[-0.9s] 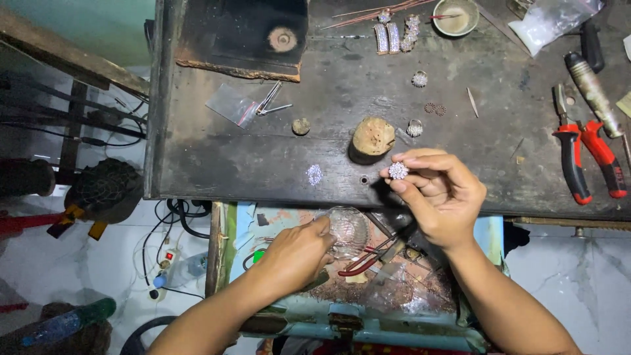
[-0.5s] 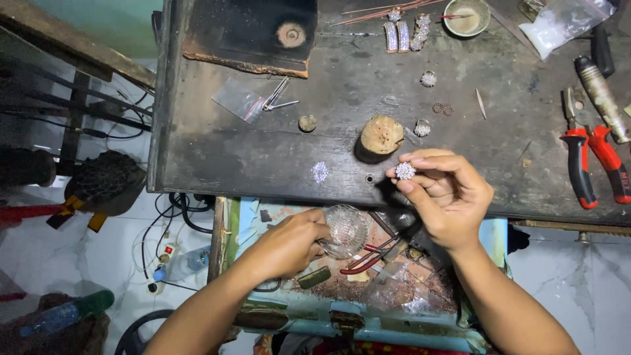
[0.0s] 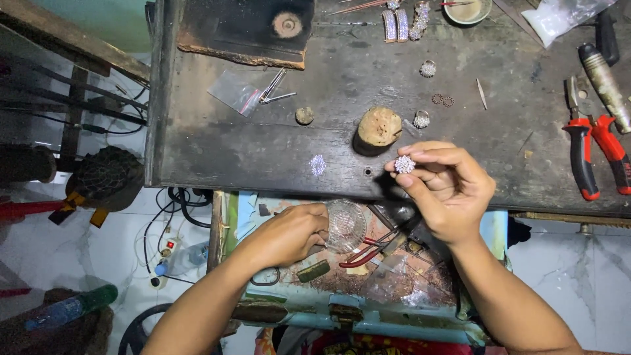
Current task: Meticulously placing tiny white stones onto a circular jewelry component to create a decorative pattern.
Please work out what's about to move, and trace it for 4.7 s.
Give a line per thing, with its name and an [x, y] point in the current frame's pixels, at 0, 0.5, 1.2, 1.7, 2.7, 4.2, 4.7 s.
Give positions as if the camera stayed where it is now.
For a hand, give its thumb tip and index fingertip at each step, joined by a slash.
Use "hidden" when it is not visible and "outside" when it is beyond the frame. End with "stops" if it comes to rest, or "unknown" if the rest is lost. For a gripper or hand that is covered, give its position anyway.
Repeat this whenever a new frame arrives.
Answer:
left hand: [318, 241]/[319, 241] [322, 230]/[323, 227] [310, 238]/[327, 219] [303, 192]/[308, 180] [283, 153]/[295, 144] [292, 171]/[308, 162] [291, 174]/[306, 161]

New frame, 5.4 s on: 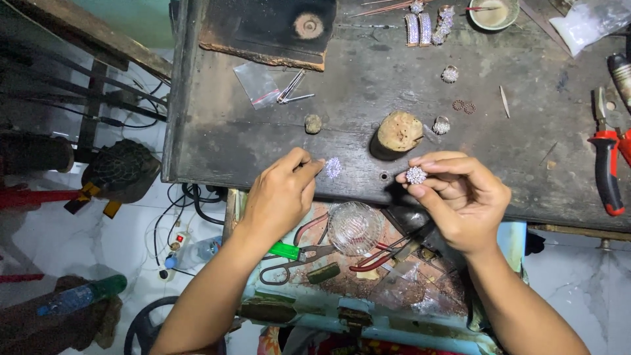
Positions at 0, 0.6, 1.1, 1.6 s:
round stone-studded jewelry piece: [415, 176] [414, 176] [417, 188] [417, 193]
left hand: [309, 174]/[321, 163] [309, 173]/[321, 165] [366, 191]/[386, 188] [385, 199]/[413, 189]
right hand: [414, 187]/[427, 172] [411, 188]/[424, 169] [409, 199]/[422, 180] [410, 204]/[426, 185]

